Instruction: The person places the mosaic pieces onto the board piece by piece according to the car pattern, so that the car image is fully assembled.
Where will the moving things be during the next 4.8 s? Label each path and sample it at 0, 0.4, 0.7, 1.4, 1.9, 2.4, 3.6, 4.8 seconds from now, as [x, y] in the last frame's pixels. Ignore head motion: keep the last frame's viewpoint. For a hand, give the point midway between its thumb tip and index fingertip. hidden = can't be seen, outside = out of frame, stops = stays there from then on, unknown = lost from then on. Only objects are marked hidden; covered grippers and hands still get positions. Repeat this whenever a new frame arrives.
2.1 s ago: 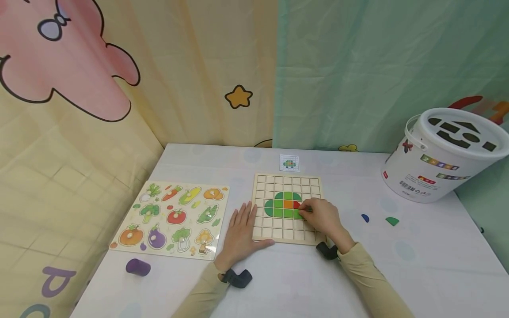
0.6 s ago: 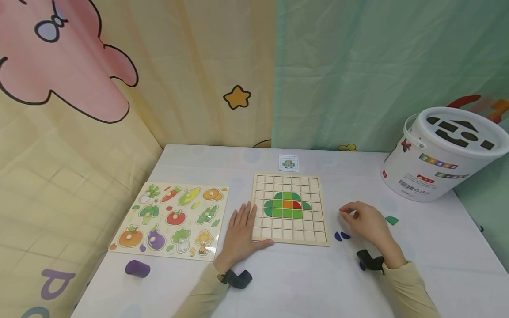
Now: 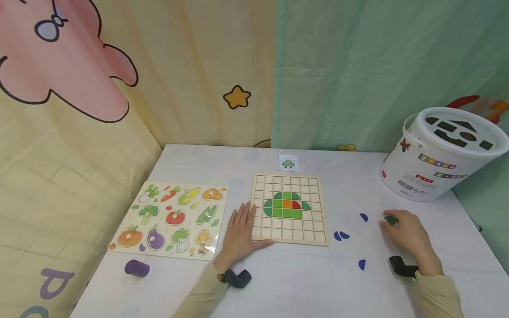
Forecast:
green quarter-circle mosaic piece: [391, 219] [390, 222] [390, 224] [380, 226] [329, 215] [309, 213] stops
right hand: [384, 221] [387, 226] [389, 227] [382, 227] [330, 218] [311, 213] [308, 216] [349, 228]

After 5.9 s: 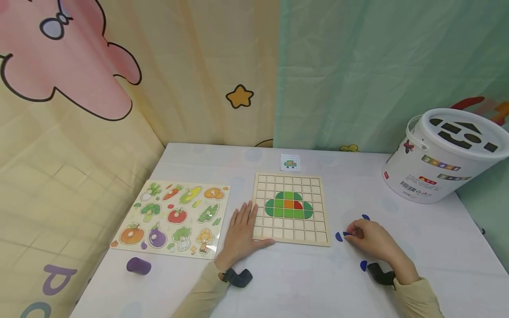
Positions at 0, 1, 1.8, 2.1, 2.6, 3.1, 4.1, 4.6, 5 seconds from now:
blue semicircle mosaic piece: [348, 234] [337, 225] [285, 223] [278, 222] stops
right hand: [347, 238] [336, 229] [285, 226] [277, 224] [276, 223] [277, 225] stops

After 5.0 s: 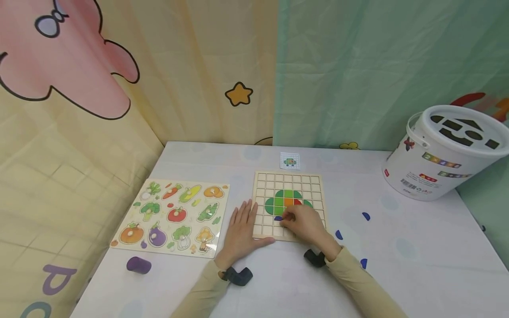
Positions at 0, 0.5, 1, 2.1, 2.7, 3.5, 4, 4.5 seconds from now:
blue semicircle mosaic piece: [339, 235] [339, 235] [340, 232] [339, 233] [311, 223] [277, 222] stops
right hand: [281, 223] [321, 223] [336, 234] [341, 238] [310, 227] [276, 225] stops

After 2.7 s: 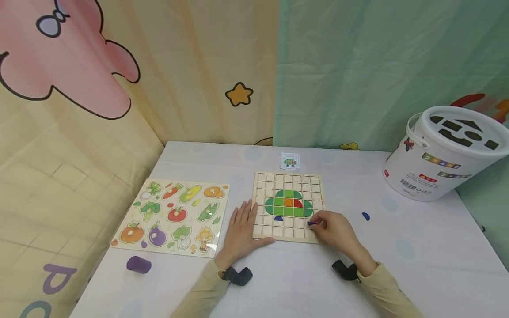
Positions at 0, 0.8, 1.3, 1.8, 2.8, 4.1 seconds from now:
blue semicircle mosaic piece: [311, 223] [277, 222] stops
right hand: [310, 227] [276, 225] [277, 225] [278, 225] [343, 212] [368, 219]

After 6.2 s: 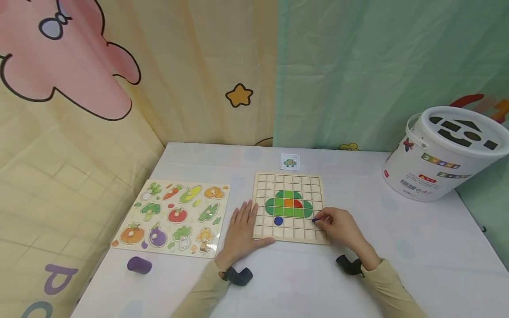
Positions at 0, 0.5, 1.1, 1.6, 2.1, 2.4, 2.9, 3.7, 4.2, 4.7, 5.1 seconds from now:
blue semicircle mosaic piece: [315, 220] [298, 221] stops
blue semicircle mosaic piece: [363, 263] [363, 263] [363, 263] [363, 263] [363, 263] [363, 263] [363, 264] [360, 255] [356, 250] [353, 246] [351, 246]
right hand: [316, 223] [297, 224] [297, 224] [300, 225] [327, 224] [347, 237] [361, 255] [357, 258] [354, 253] stops

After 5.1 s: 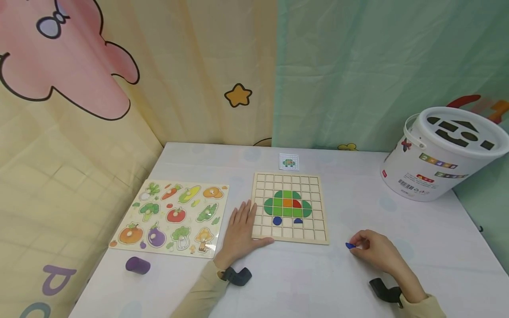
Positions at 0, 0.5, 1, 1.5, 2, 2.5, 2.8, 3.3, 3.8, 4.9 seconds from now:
blue semicircle mosaic piece: [350, 246] [349, 245] [350, 246] [339, 241] [306, 224] [298, 223] stops
right hand: [351, 250] [350, 249] [350, 250] [338, 244] [307, 226] [299, 226] stops

